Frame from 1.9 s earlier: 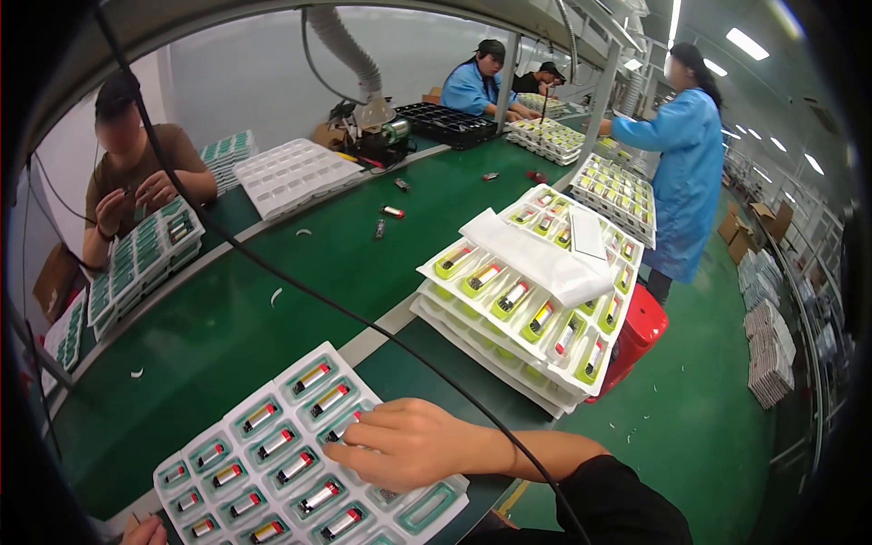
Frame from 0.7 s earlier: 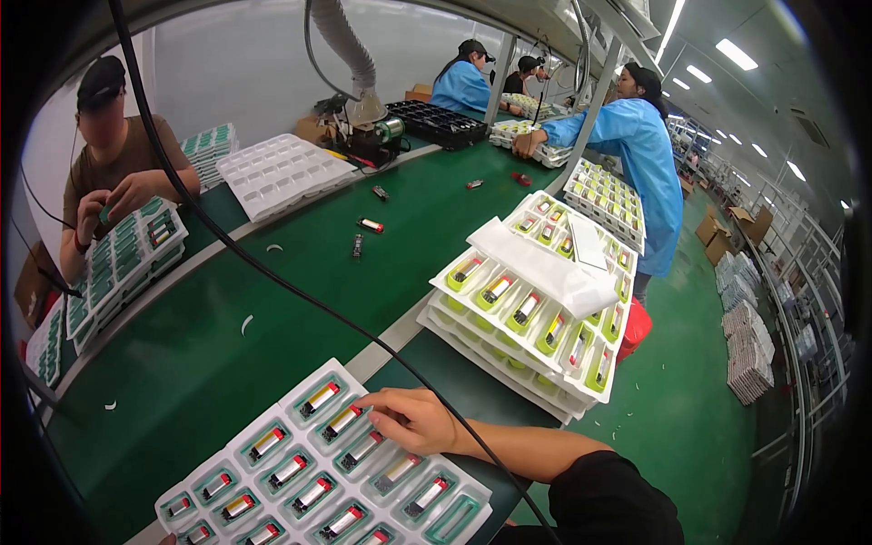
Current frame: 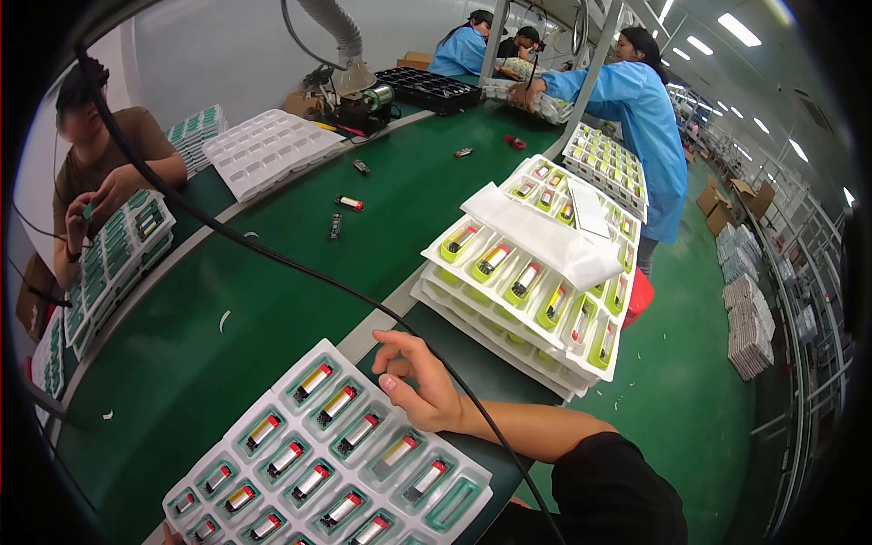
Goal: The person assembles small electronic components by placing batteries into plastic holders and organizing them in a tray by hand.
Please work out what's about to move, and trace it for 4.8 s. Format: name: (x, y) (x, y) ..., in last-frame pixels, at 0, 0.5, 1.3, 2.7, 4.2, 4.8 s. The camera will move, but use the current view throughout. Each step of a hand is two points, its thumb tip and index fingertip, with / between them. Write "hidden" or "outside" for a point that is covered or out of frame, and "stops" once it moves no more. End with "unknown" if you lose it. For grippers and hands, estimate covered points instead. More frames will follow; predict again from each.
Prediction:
silver battery with red cap: (335, 226) (335, 226) (317, 242) outside outside (306, 533)
left hand: outside/(167, 526) (191, 544)/(167, 525) (198, 544)/(178, 528) outside outside outside
right hand: (386, 381)/(376, 335) (381, 388)/(367, 347) (321, 261)/(323, 235) outside (303, 531)/(299, 532) (324, 502)/(320, 500)

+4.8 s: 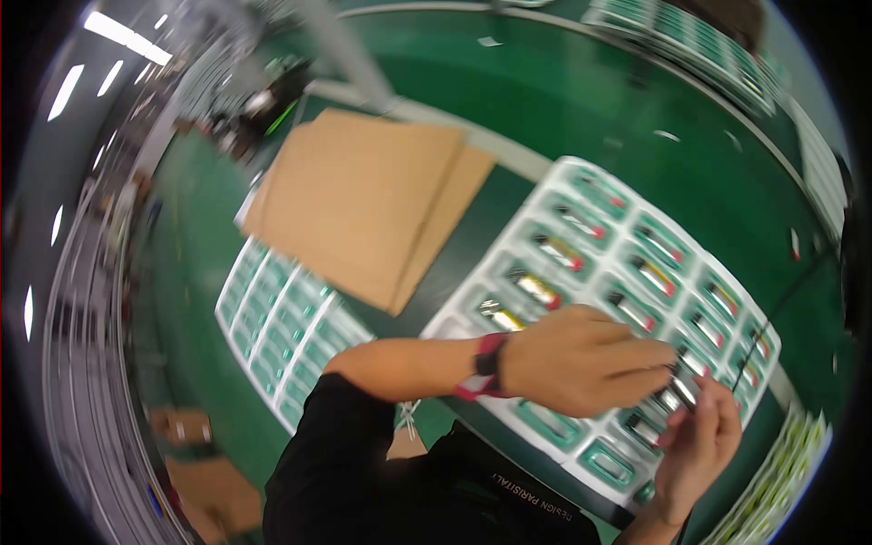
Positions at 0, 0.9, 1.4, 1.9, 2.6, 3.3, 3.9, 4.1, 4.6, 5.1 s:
silver battery with red cap: (685, 381) (645, 374) (688, 364) (667, 367) (640, 370) (648, 361) (666, 373) (670, 382) hidden hidden
teal plastic holder: (604, 344) (594, 352) (619, 353) (625, 370) (640, 366) (648, 355) (667, 363) (664, 366) (651, 372) (649, 384)
left hand: (631, 381)/(651, 366) (612, 350)/(643, 331) (616, 351)/(641, 316) (599, 407)/(632, 352) (610, 381)/(653, 346) (604, 372)/(645, 344) (614, 372)/(648, 338) (610, 357)/(637, 333) (586, 335)/(614, 322) (593, 361)/(612, 345)
right hand: (707, 390)/(695, 380) (632, 413)/(660, 367) (692, 389)/(696, 357) (674, 388)/(682, 354) (642, 393)/(662, 371) (647, 373)/(665, 371) (639, 380)/(673, 353) (640, 384)/(661, 363) (620, 376)/(641, 361) (616, 384)/(635, 357)

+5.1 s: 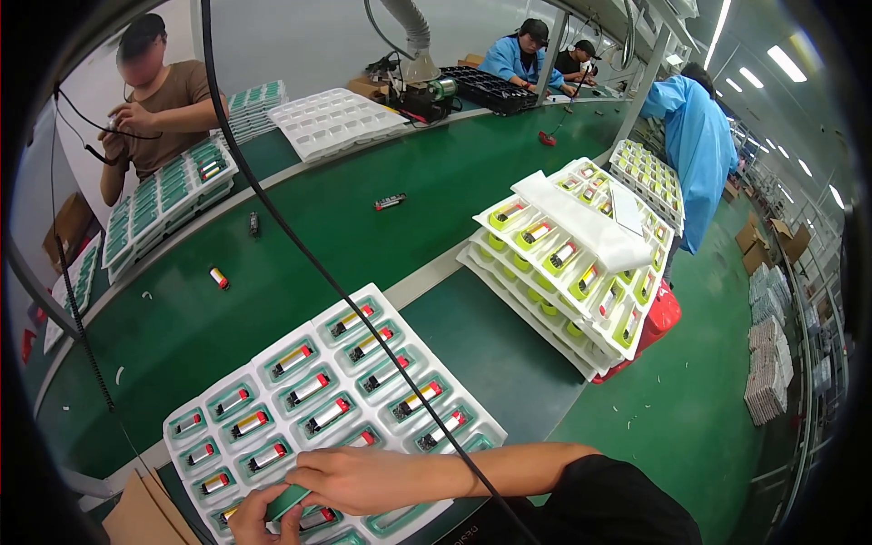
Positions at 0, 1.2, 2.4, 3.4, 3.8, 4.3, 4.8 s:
silver battery with red cap: hidden (222, 483) outside stops
teal plastic holder: (287, 500) (215, 480) outside stops
yellow and silver battery with red cap: (218, 278) (218, 278) (218, 278) (337, 446) (341, 473) (352, 488) (364, 494)
left hand: (290, 508)/(282, 490) (218, 493)/(195, 472) (165, 326)/(152, 338) (345, 482)/(316, 469) (299, 486)/(287, 467) (334, 498)/(322, 488) (342, 493)/(333, 464)
right hand: (316, 498)/(295, 477) (380, 399)/(364, 364) (400, 400)/(379, 378) (354, 456)/(327, 443) (344, 455)/(344, 473) (364, 473)/(354, 493) (375, 478)/(364, 486)

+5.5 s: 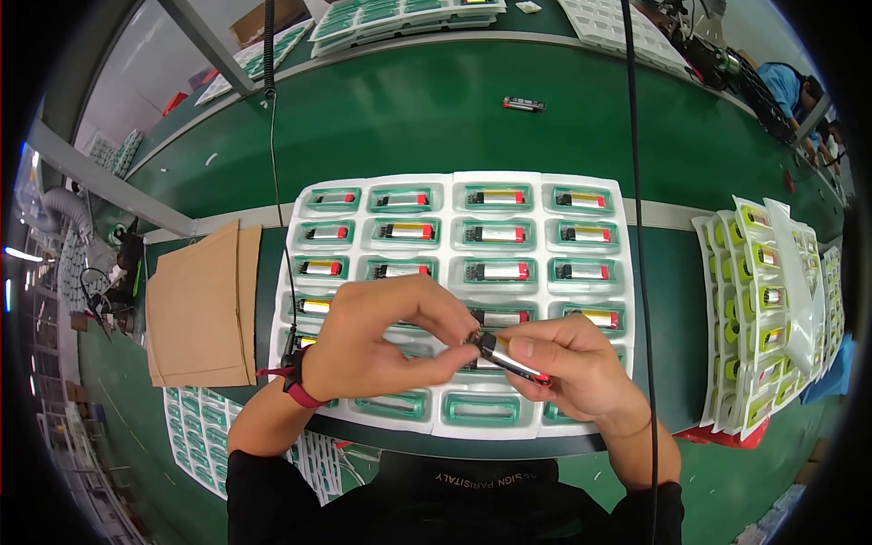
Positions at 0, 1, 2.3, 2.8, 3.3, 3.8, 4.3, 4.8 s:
yellow and silver battery with red cap: (511, 360) (532, 300) (526, 321) (501, 340) (489, 332) (467, 324) (473, 334) (484, 324)
teal plastic holder: (391, 405) (406, 404) (429, 304) (489, 331) (485, 319) (480, 308) (474, 320) (478, 312)
left hand: (462, 349)/(466, 324) (382, 408)/(394, 383) (420, 344)/(415, 288) (462, 365)/(476, 312) (462, 360)/(472, 315) (464, 353)/(453, 312) (475, 362)/(462, 313) (470, 347)/(452, 299)
right hand: (517, 337)/(481, 347) (532, 331)/(529, 289) (543, 324)/(537, 285) (519, 340)/(521, 302) (498, 335)/(530, 295) (495, 324)/(523, 302) (486, 331)/(510, 303) (504, 334)/(524, 299)

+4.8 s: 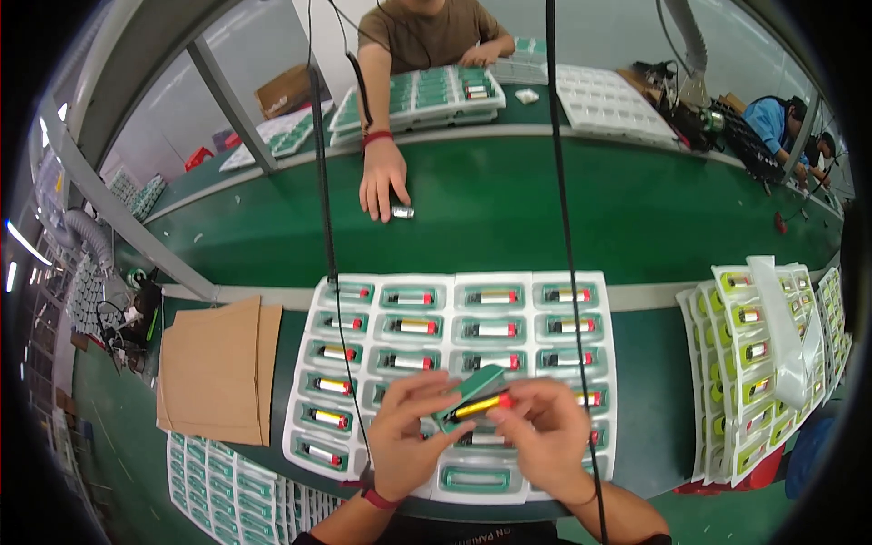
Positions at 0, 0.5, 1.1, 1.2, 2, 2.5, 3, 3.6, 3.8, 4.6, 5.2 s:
yellow and silver battery with red cap: (480, 406) (484, 405) (485, 404) (485, 405) (473, 409) hidden hidden hidden hidden hidden (398, 470)
teal plastic holder: (471, 398) (480, 401) (481, 402) (482, 403) (473, 408) (472, 421) (482, 425) (467, 429) (476, 433) (372, 425) (396, 473)
left hand: (466, 426)/(450, 387) (472, 430)/(460, 389) (476, 430)/(470, 392) (477, 433)/(470, 394) (465, 435)/(450, 398) (455, 436)/(467, 406) (461, 444)/(469, 410) (451, 446)/(460, 393) (451, 440)/(458, 385) (357, 431)/(350, 405) (378, 472)/(383, 463)
right hand: (494, 415)/(511, 386) (496, 413)/(512, 381) (498, 408)/(510, 380) (498, 407)/(511, 380) (486, 415)/(506, 374) (493, 432)/(497, 408) (487, 434)/(495, 410) (506, 442)/(487, 411) (505, 444)/(492, 415) (547, 433)/(575, 373) (573, 370)/(571, 354)

